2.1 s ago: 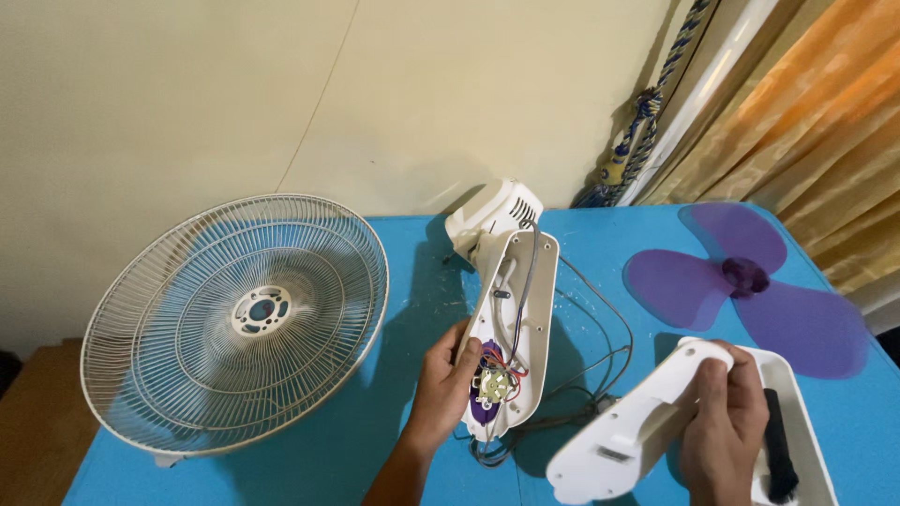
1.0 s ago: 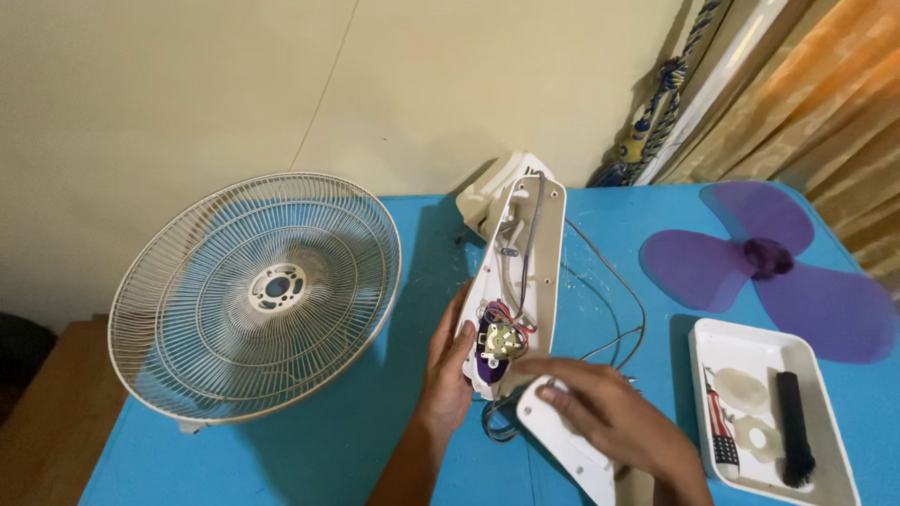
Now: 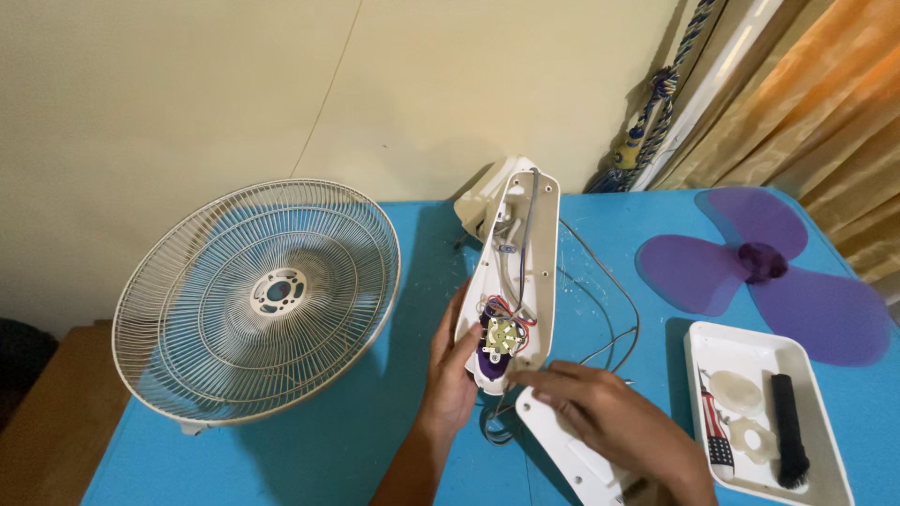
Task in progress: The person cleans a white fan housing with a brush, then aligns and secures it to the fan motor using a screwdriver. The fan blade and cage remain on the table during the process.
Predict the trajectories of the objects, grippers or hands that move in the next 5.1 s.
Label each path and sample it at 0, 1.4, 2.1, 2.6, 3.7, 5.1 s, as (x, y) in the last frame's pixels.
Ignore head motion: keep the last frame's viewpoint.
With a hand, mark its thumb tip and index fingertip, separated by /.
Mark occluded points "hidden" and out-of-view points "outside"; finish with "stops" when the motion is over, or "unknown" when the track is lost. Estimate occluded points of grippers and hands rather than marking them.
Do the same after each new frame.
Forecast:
white fan cover plate with barcode: (579, 461) (581, 354) (572, 316) (558, 316) (580, 330) (567, 323)
left hand: (480, 326)/(475, 281) (447, 315)/(456, 277) (461, 312)/(463, 254) (472, 274)/(473, 226) (527, 228)/(510, 156) (529, 199)/(524, 182)
right hand: (545, 405)/(514, 377) (629, 255)/(612, 256) (612, 216)/(591, 224) (582, 230)/(559, 243) (601, 232)/(581, 248) (625, 248)/(609, 229)

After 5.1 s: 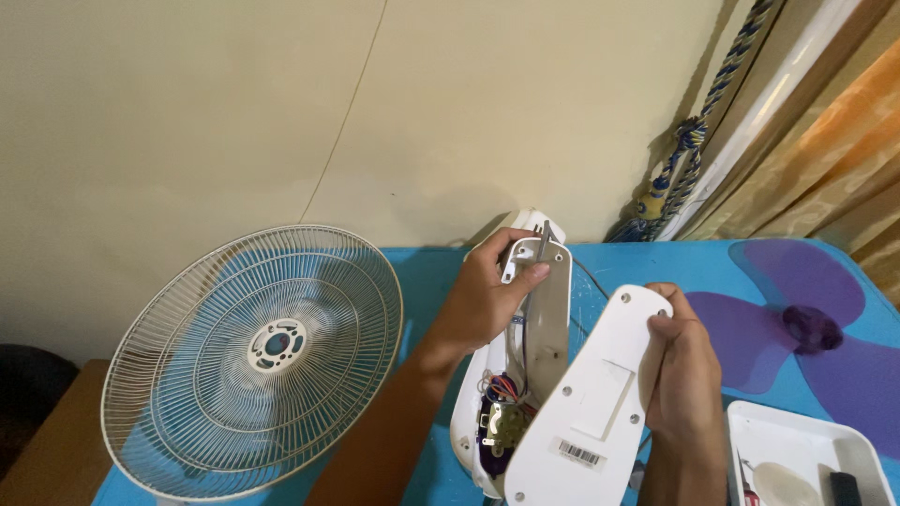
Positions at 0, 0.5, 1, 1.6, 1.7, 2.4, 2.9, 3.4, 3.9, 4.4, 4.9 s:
white fan cover plate with barcode: (593, 405) (574, 383) (548, 377) (537, 372) (536, 371) (532, 368) stops
white fan body with motor and cord: (523, 335) (519, 333) (497, 350) (513, 238) (513, 234) (514, 230) stops
left hand: (548, 265)/(543, 244) (548, 269)/(545, 247) (544, 265)/(547, 245) (518, 244)/(545, 249) (517, 244)/(546, 247) (514, 242)/(547, 250) (515, 245)/(546, 251) (519, 247)/(547, 252) (545, 285)/(548, 249) stops
right hand: (660, 320)/(641, 297) (629, 295)/(635, 270) (590, 284)/(593, 264) (579, 278)/(581, 258) (578, 278)/(580, 257) (572, 277)/(572, 256) (568, 274)/(568, 254) (567, 276)/(569, 254) (566, 277)/(570, 256) stops

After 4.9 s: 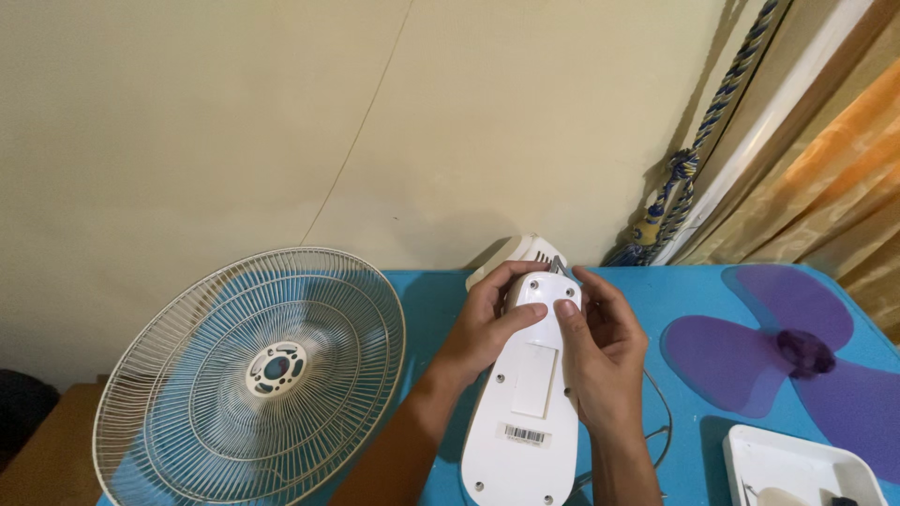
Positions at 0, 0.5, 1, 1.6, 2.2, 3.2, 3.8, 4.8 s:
white fan cover plate with barcode: (529, 391) (527, 389) (528, 388) (530, 378) (529, 379) (535, 378) (544, 381) (554, 388)
left hand: (542, 312)/(546, 272) (543, 311)/(553, 271) (539, 299)/(550, 268) (537, 289)/(534, 252) (526, 327)/(503, 269) (535, 331)/(510, 267) (552, 340)/(524, 275) (555, 342)/(531, 279)
right hand: (564, 305)/(572, 274) (561, 306)/(571, 281) (561, 313)/(571, 281) (527, 352)/(535, 309) (521, 366)/(536, 303) (548, 320)/(544, 294) (552, 315)/(547, 285) (634, 328)/(627, 309)

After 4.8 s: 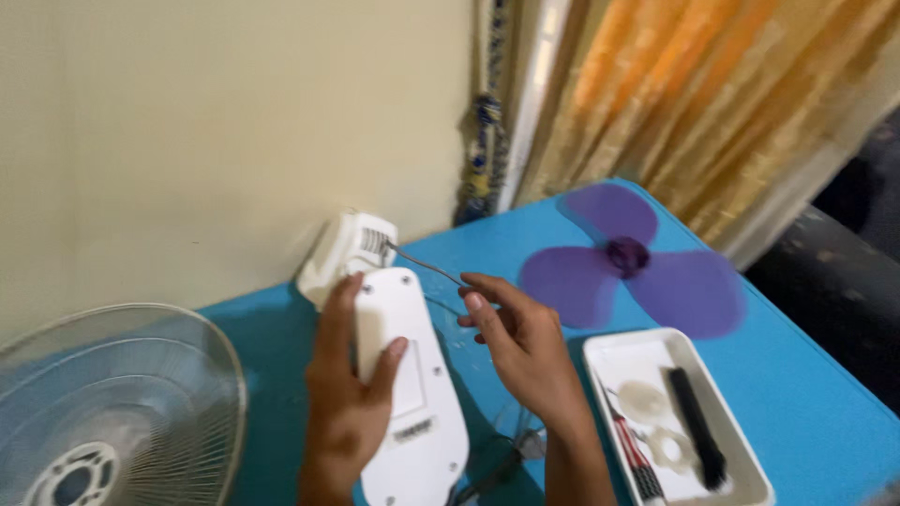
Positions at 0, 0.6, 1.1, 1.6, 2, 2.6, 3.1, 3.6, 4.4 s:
white fan body with motor and cord: (352, 260) (366, 256) (370, 260) (368, 259) (361, 259) (337, 264) (323, 265) (323, 269) (316, 273)
small metal screw: hidden hidden hidden hidden hidden (446, 290) (364, 293) stops
right hand: (471, 299)/(465, 280) (618, 368)/(617, 360) (620, 399)/(618, 389) (619, 398)/(614, 394) (615, 370)/(621, 363) (460, 298)/(458, 283) (397, 301)/(392, 280) (394, 308)/(380, 286) (399, 309)/(380, 285)

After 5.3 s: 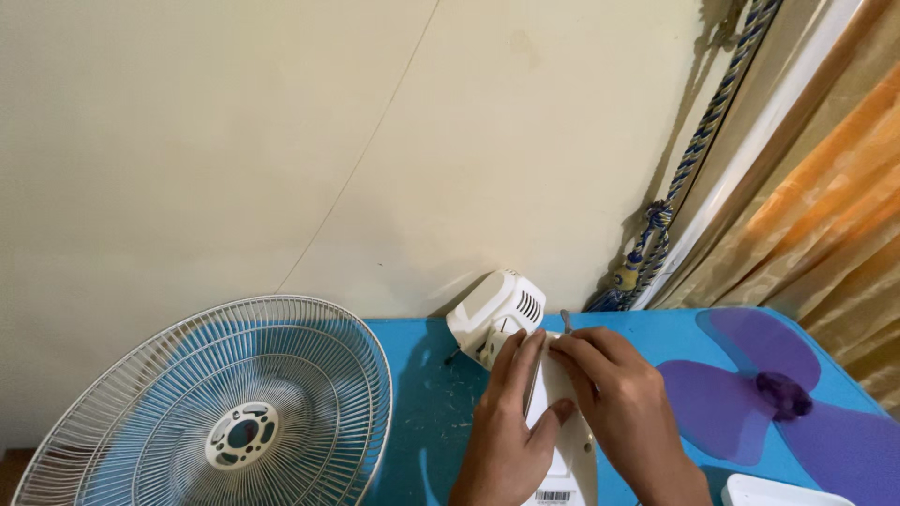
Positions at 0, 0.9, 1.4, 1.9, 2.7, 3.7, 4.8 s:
white fan cover plate with barcode: (558, 446) (559, 447) (562, 449) (561, 450) (549, 438) (563, 443) (591, 459)
white fan body with motor and cord: (499, 315) (497, 316) (497, 316) (501, 315) (530, 306) (559, 318) (556, 322)
small metal screw: (550, 346) (550, 346) (552, 346) (572, 351) stops
left hand: (561, 406)/(536, 332) (563, 406)/(536, 332) (560, 408)/(536, 333) (561, 403)/(534, 332) (546, 394)/(517, 323) (563, 402)/(532, 329) (592, 410)/(564, 339)
right hand: (566, 362)/(562, 339) (563, 359)/(564, 340) (570, 365)/(563, 342) (581, 375)/(582, 349) outside outside outside/(833, 487)

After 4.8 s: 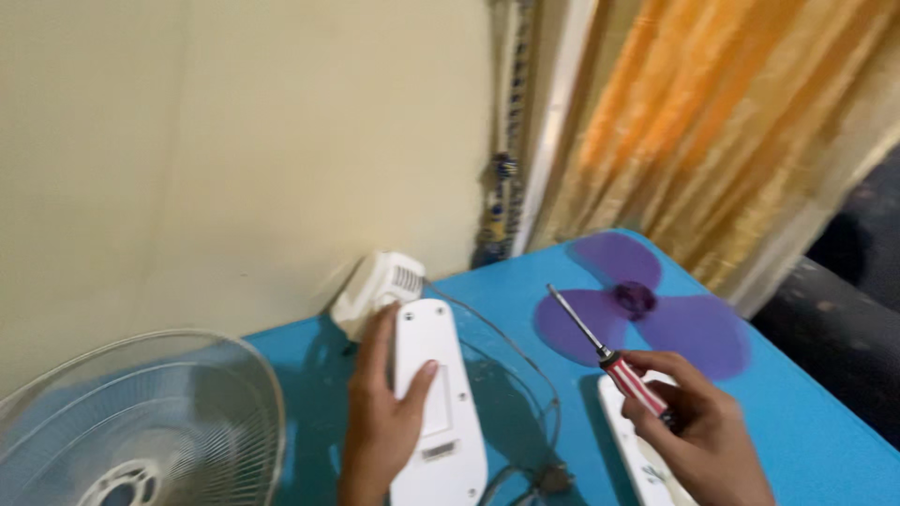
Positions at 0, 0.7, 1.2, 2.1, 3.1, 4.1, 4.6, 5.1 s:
white fan body with motor and cord: (381, 292) (349, 292) (345, 294) (351, 297) (349, 296) (352, 298) stops
stars-and-stripes screwdriver: (626, 377) (525, 340) (522, 347) (514, 357) (515, 351) (519, 351) (508, 345) (500, 347)
right hand: (623, 406)/(621, 359) (541, 347)/(582, 323) (539, 349)/(573, 332) (526, 373)/(568, 349) (546, 375)/(558, 338) (558, 375)/(572, 341) (548, 363)/(572, 328) (535, 356)/(558, 327)

